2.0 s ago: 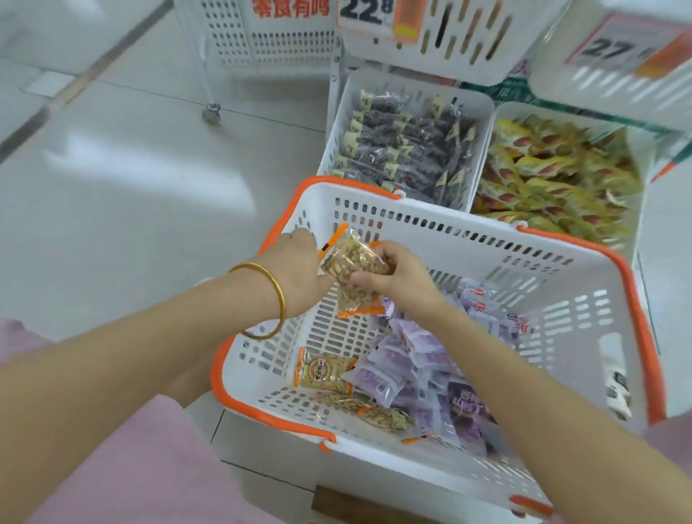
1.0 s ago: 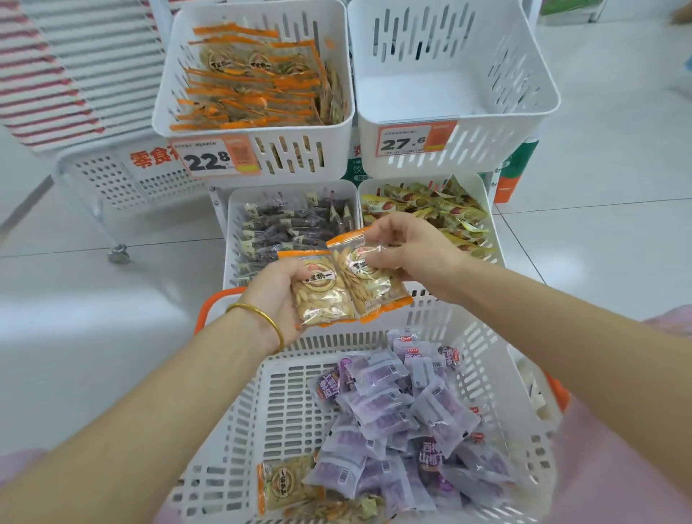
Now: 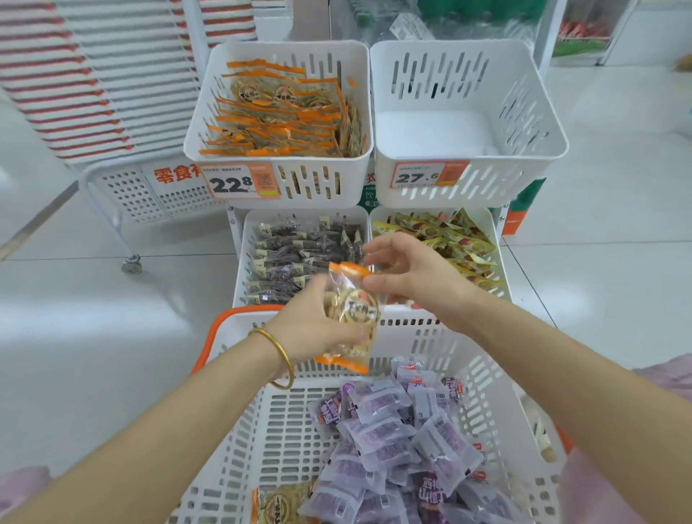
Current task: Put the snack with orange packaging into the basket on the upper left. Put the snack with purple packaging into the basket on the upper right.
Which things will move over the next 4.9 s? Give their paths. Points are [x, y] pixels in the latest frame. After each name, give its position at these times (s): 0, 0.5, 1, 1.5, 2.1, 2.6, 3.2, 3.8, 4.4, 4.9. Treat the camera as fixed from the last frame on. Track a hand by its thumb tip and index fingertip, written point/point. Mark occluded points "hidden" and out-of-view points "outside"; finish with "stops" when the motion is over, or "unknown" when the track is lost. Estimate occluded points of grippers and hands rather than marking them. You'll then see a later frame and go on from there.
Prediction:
orange-edged snack packets: [351, 313] [355, 113] [373, 24] [344, 46] [350, 97] [346, 109] stops
left hand: [376, 332]/[354, 288] [357, 127]/[336, 90] [355, 99]/[357, 98] [358, 108]/[361, 114] [325, 102]/[329, 85] [328, 101]/[323, 78] [258, 371]/[258, 350] [242, 490]/[249, 453] [283, 459]/[287, 430] [293, 454]/[298, 427]
right hand: [360, 281]/[361, 254] [356, 107]/[364, 107] [383, 17]/[395, 21] [359, 26]/[363, 29] [352, 54]/[364, 51] [340, 77]/[341, 81] [291, 352]/[277, 337] [293, 503]/[280, 490] [354, 503]/[315, 482] [350, 501]/[327, 489]

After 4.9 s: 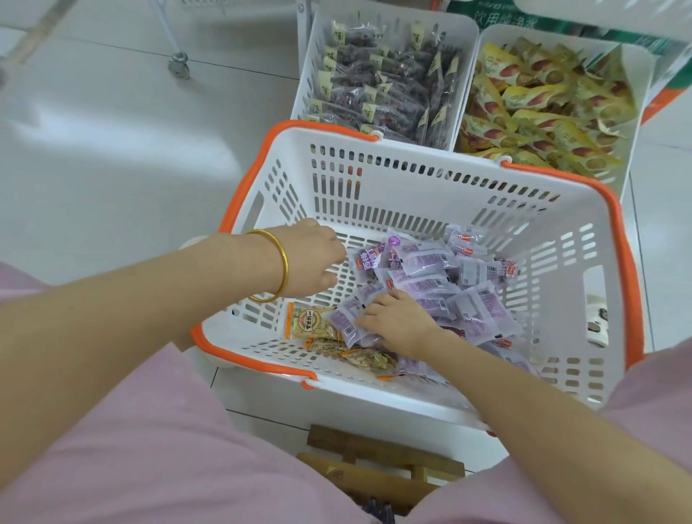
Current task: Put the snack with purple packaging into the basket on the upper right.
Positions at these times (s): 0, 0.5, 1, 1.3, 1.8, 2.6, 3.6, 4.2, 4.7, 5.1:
purple snack packets: [373, 303] [383, 284] [446, 285] [459, 244] [511, 136] outside outside stops
purple snack packets: hidden hidden hidden hidden hidden hidden [449, 234] [449, 234] [427, 242] [473, 159]
left hand: [342, 270]/[347, 251] [363, 266]/[360, 240] [438, 278]/[427, 267] [432, 220]/[423, 214] [486, 82]/[484, 95] outside [495, 124]/[491, 92] [434, 204]/[432, 181] [429, 195]/[427, 181] [457, 190]/[442, 190]
right hand: [376, 330]/[356, 316] [398, 276]/[401, 285] [451, 263]/[452, 251] [497, 229]/[498, 219] [562, 79]/[581, 58] outside outside [429, 277]/[417, 226] [417, 246]/[426, 233] [439, 162]/[429, 164]

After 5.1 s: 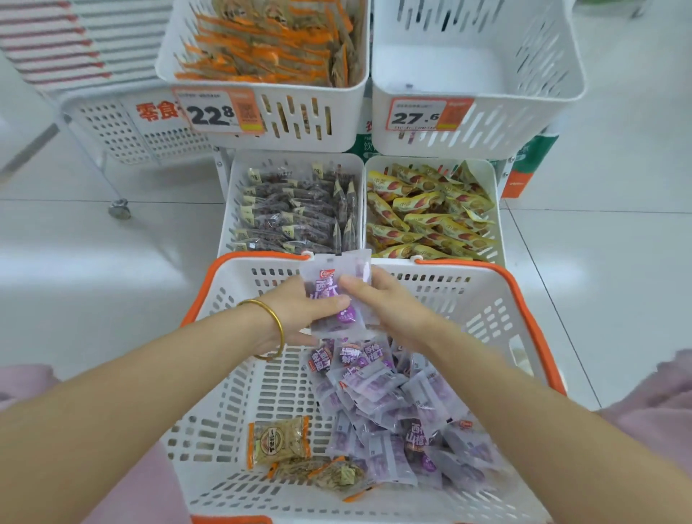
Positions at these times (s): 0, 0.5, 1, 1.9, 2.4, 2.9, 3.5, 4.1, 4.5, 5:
purple snack packets: [338, 292] [383, 242] [370, 242] [396, 198] [439, 18] [406, 77] stops
purple snack packets: hidden hidden hidden hidden hidden hidden [409, 342] [412, 357] [418, 350] [407, 343]
left hand: [353, 301]/[345, 300] [379, 245]/[382, 242] [348, 213]/[375, 226] [411, 247]/[391, 195] [391, 116]/[373, 55] [373, 128]/[369, 70] [347, 330]/[355, 305] [372, 333]/[377, 312] [369, 333]/[374, 312] [366, 334]/[371, 301]
right hand: [337, 278]/[333, 278] [421, 190]/[384, 222] [373, 227]/[390, 212] [406, 205]/[381, 182] [444, 31]/outside [450, 49]/[433, 20] [422, 345]/[426, 326] [408, 368]/[425, 359] [415, 354]/[424, 336] [408, 343]/[411, 327]

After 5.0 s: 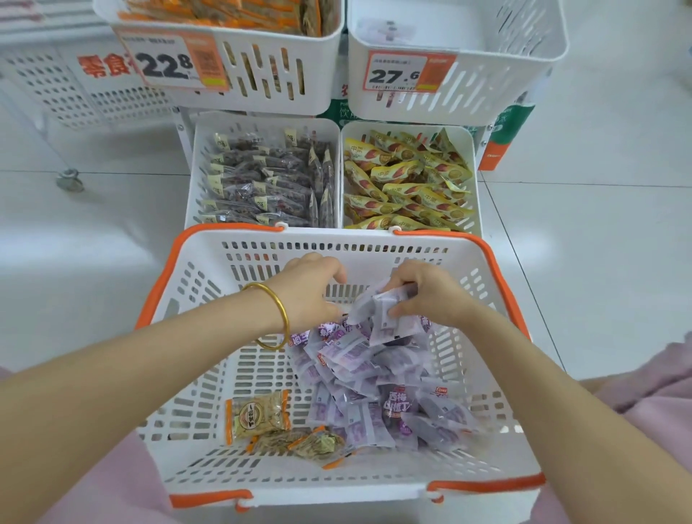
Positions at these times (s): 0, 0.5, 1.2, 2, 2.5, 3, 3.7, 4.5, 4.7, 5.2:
purple snack packets: [387, 313] [362, 274] [348, 214] [352, 202] [348, 193] [428, 37] [375, 14] hidden hidden hidden
purple snack packets: hidden [398, 323] [398, 323] [398, 323] [398, 323] [398, 323] [398, 323] [398, 323] [391, 322] [388, 334]
left hand: [345, 305]/[350, 271] [350, 281]/[352, 268] [331, 234]/[329, 219] [331, 235]/[327, 205] [367, 232]/[343, 193] [424, 90]/[401, 19] [366, 93]/[356, 31] [342, 310]/[345, 276] [342, 316]/[348, 288] [344, 324]/[351, 300]
right hand: [387, 313]/[391, 297] [381, 255]/[383, 243] [387, 220]/[370, 210] [389, 216]/[385, 199] [354, 230]/[369, 211] [436, 46]/[419, 9] [379, 16]/outside [403, 314]/[403, 301] [386, 321]/[400, 297] [380, 327]/[402, 303]

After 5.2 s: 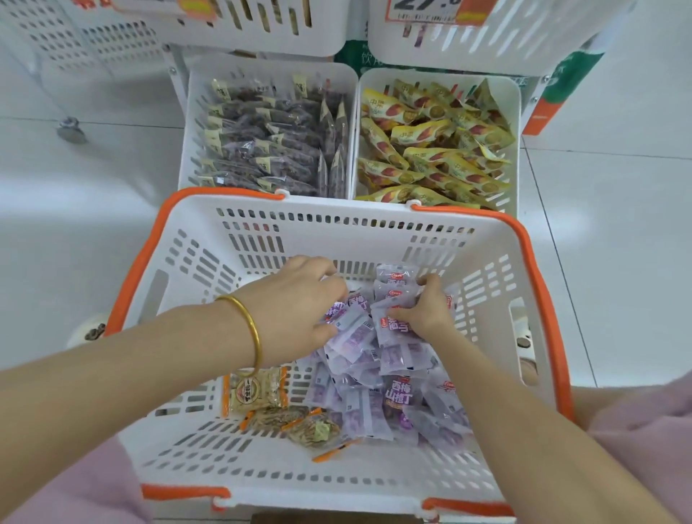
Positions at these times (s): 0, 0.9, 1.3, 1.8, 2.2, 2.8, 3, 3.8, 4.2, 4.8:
purple snack packets: [396, 319] [352, 209] [347, 161] [357, 141] outside outside outside hidden hidden hidden
left hand: [342, 315]/[353, 287] [337, 212]/[334, 218] [327, 161]/[341, 150] [387, 185]/[366, 135] [473, 25]/outside [432, 31]/outside [430, 32]/outside [375, 306]/[386, 256] [365, 314]/[379, 276] [362, 317]/[375, 280]
right hand: [389, 311]/[416, 285] [376, 186]/[381, 180] [376, 162]/[382, 174] [358, 149]/[373, 84] outside outside outside [441, 299]/[440, 287] [412, 295]/[432, 285] [419, 291]/[421, 298]

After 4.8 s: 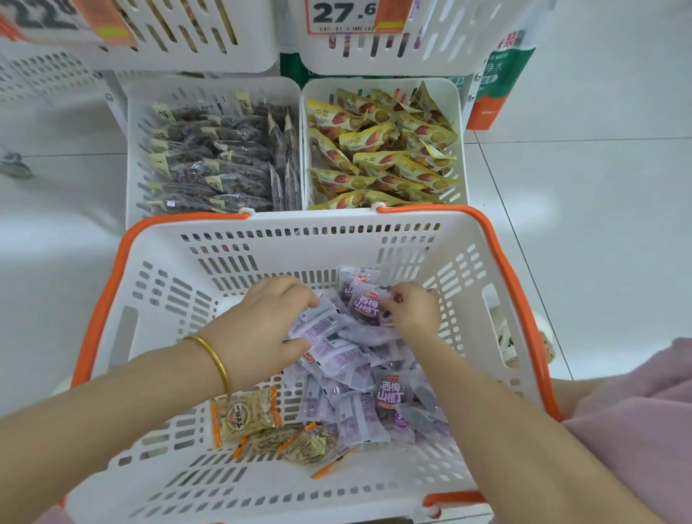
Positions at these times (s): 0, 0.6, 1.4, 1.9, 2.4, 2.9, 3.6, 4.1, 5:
purple snack packets: [370, 303] [339, 240] [350, 70] outside outside stops
purple snack packet: [357, 280] [357, 280] [357, 280] [357, 280] [357, 280] [353, 284] [372, 276] [376, 287] [359, 191]
purple snack packet: hidden hidden hidden hidden [318, 314] [318, 314] [329, 319] [339, 308] [321, 154]
left hand: [319, 327]/[329, 289] [319, 251]/[299, 228] [370, 124]/[331, 8] outside [334, 19]/outside [275, 325]/[287, 298] [301, 326]/[315, 312] [321, 310]/[321, 311] [375, 184]/[338, 160]
right hand: [386, 293]/[389, 299] [371, 232]/[386, 219] [363, 64]/[339, 8] outside outside [365, 281]/[358, 264] [380, 266]/[377, 260] [382, 273]/[382, 263] [363, 144]/[361, 143]

